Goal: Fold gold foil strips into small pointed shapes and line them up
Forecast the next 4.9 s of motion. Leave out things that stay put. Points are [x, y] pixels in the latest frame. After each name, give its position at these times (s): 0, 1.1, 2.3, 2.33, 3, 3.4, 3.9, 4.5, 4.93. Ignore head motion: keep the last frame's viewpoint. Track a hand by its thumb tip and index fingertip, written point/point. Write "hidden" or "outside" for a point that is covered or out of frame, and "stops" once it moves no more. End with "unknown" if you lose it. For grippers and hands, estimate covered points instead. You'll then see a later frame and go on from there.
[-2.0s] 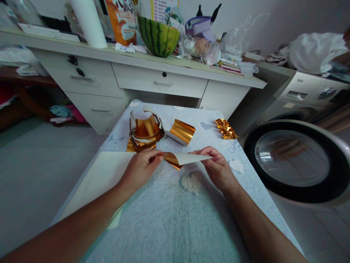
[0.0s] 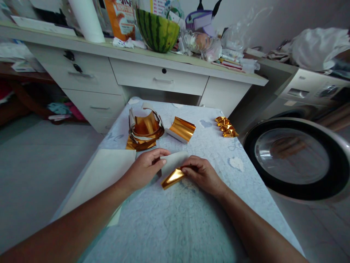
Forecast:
left hand: [167, 160]/[172, 156] [171, 163]/[168, 170] [170, 162]/[167, 167] [170, 162]/[167, 167] [171, 162]/[168, 168] [170, 162]/[168, 169] [170, 161]/[168, 167] [166, 166]/[164, 170] [168, 166]/[179, 162]
right hand: [182, 169]/[179, 171] [190, 161]/[192, 161] [192, 158]/[194, 161] [192, 158]/[194, 161] [193, 158]/[194, 162] [193, 158]/[194, 162] [190, 157]/[192, 163] [188, 162]/[187, 158] [187, 162]/[187, 164]

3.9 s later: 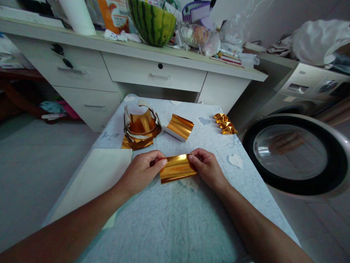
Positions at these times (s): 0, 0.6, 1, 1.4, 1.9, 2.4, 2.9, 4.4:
left hand: [168, 160]/[166, 166] [164, 165]/[161, 169] [166, 165]/[177, 161] [171, 169]/[176, 171] [171, 176]/[175, 171] [174, 176]/[175, 178] [175, 175]/[181, 173] [165, 181]/[170, 177]
right hand: [188, 156]/[190, 161] [186, 160]/[186, 156] [186, 161]/[185, 162] [187, 160]/[182, 163] [181, 169]/[182, 164] [180, 171]/[182, 164] [185, 166]/[182, 165] [170, 178]/[181, 166]

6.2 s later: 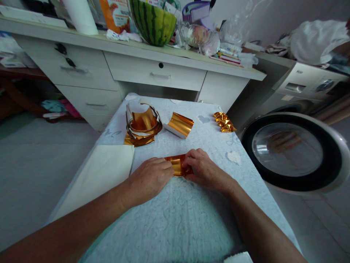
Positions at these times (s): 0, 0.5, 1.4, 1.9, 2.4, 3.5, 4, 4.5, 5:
left hand: [172, 175]/[169, 180] [172, 178]/[170, 178] [169, 168]/[166, 173] [166, 166]/[164, 173] [166, 166]/[163, 172] [166, 167]/[161, 170] [164, 168]/[162, 166] [164, 168]/[163, 171] [162, 170]/[160, 172]
right hand: [187, 177]/[184, 171] [184, 173]/[184, 175] [186, 166]/[188, 170] [186, 165]/[190, 169] [186, 165]/[189, 168] [185, 165]/[188, 168] [187, 165]/[188, 163] [181, 168]/[180, 169] [166, 171]/[178, 166]

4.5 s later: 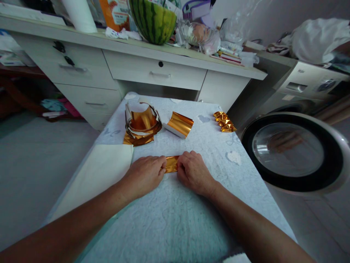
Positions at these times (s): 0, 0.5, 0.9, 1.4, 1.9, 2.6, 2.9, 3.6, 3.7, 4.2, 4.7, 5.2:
gold foil sheet with white backing: [173, 164] [171, 164] [172, 163] [175, 164] [175, 164] [175, 164] [176, 164] [176, 162] [177, 159] [174, 159] [168, 150] [177, 151]
left hand: [164, 168]/[163, 171] [162, 170]/[160, 172] [165, 170]/[160, 171] [163, 171]/[161, 171] [163, 170]/[160, 171] [163, 169]/[165, 158] [164, 169]/[164, 167] [163, 152]/[159, 140] [161, 151]/[155, 135] [175, 166]/[178, 161] [169, 160]/[163, 166] [165, 157]/[162, 163]
right hand: [180, 168]/[179, 169] [166, 171]/[178, 166] [169, 170]/[177, 164] [179, 168]/[184, 157] [191, 167]/[193, 152] [188, 168]/[189, 164] [190, 166]/[190, 166] [188, 158]/[193, 160] [188, 155]/[193, 158] [183, 161]/[179, 158] [181, 170]/[173, 161] [191, 150]/[189, 144]

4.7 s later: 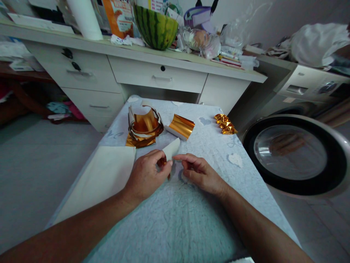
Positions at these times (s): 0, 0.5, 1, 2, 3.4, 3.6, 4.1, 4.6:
gold foil sheet with white backing: [170, 152] [178, 153] [179, 163] [180, 169] [179, 169] [180, 169] [178, 169] [175, 168]
left hand: [170, 162]/[165, 168] [167, 158]/[164, 165] [166, 161]/[169, 157] [167, 171]/[179, 171] [171, 176]/[179, 169] [171, 176]/[178, 170] [168, 172]/[179, 170] [166, 172]/[173, 166]
right hand: [182, 172]/[175, 163] [192, 152]/[191, 146] [188, 157]/[193, 152] [195, 164]/[188, 162] [199, 173]/[184, 165] [198, 175]/[184, 168] [192, 179]/[183, 175] [180, 171]/[182, 174]

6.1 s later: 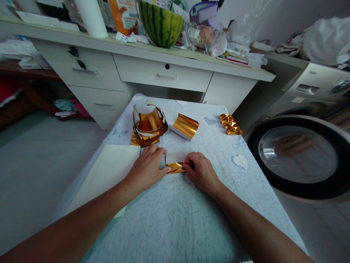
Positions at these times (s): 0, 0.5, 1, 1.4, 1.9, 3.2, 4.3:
left hand: [169, 167]/[166, 155] [169, 167]/[170, 160] [169, 166]/[172, 157] [168, 165]/[172, 158] [168, 165]/[172, 159] [169, 165]/[170, 165] [169, 165]/[167, 164]

